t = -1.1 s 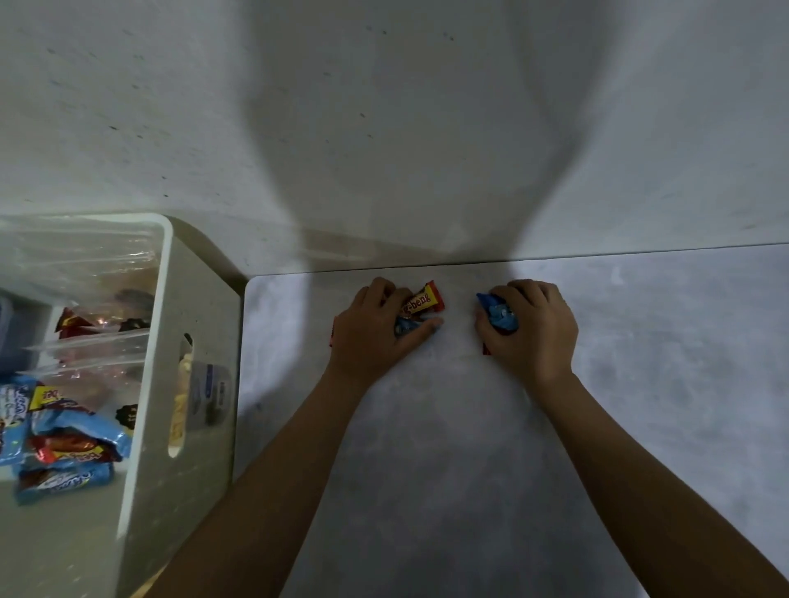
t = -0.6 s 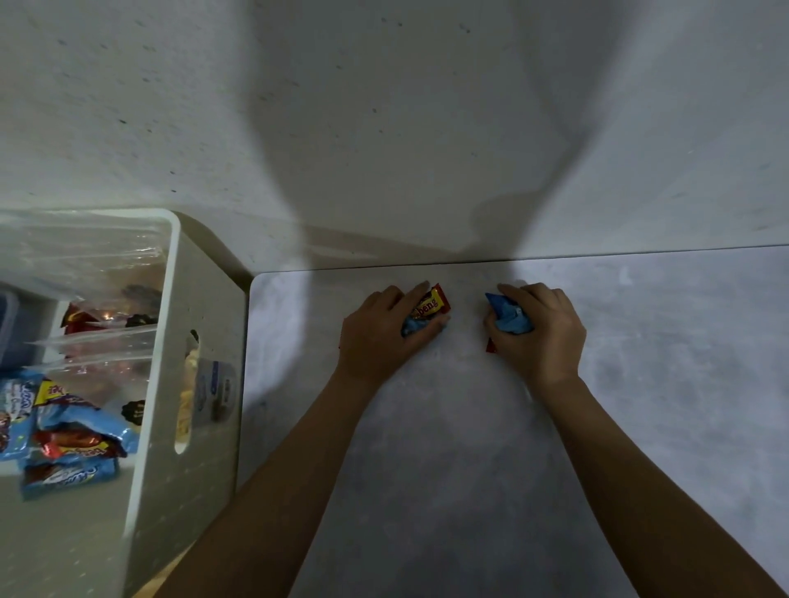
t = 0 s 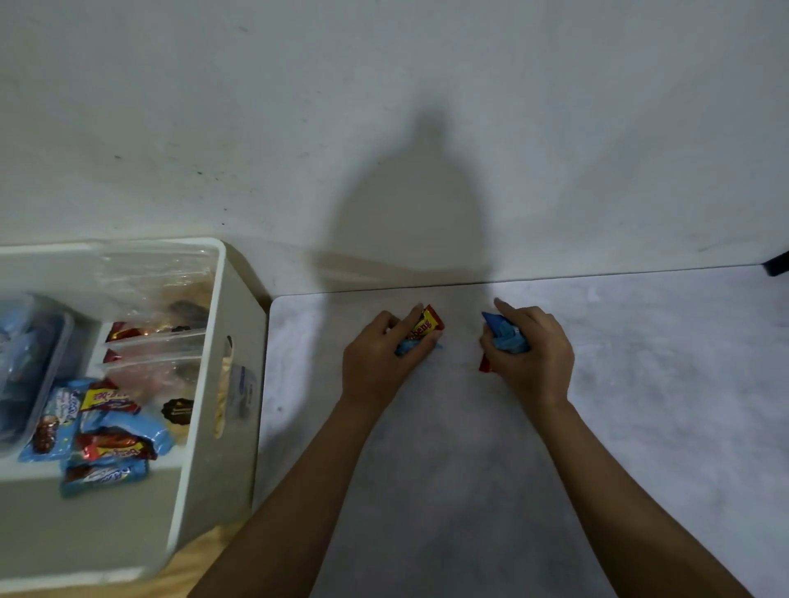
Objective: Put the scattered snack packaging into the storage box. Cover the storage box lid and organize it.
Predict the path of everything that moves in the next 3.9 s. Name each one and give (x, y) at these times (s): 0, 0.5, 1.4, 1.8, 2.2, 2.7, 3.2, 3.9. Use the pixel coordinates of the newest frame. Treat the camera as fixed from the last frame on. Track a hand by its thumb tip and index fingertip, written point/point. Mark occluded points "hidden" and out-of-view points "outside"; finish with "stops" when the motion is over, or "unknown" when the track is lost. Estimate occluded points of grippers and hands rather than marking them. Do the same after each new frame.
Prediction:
bunch of red-yellow and light blue snack packets: (420, 332) (235, 338) outside outside hidden hidden hidden hidden
bunch of blue and red snack packets: (503, 337) (413, 362) outside outside hidden hidden hidden hidden
left hand: (434, 327)/(419, 303) (270, 325)/(260, 253) outside outside outside outside outside outside
right hand: (486, 328)/(497, 303) (385, 332)/(401, 272) outside/(2, 382) outside outside outside outside outside

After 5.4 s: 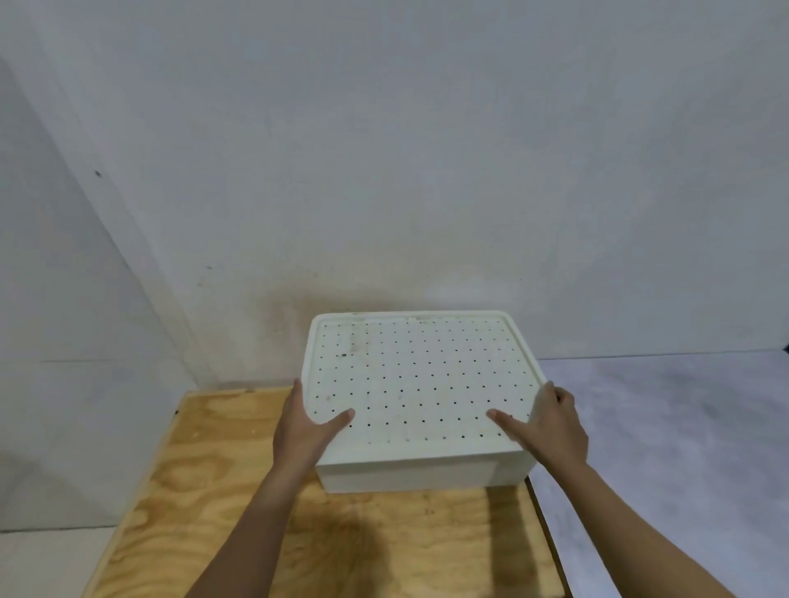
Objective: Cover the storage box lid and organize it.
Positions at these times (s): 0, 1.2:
left hand: (356, 412)/(318, 382) (382, 405)/(364, 373)
right hand: (486, 413)/(540, 399) (475, 404)/(487, 379)

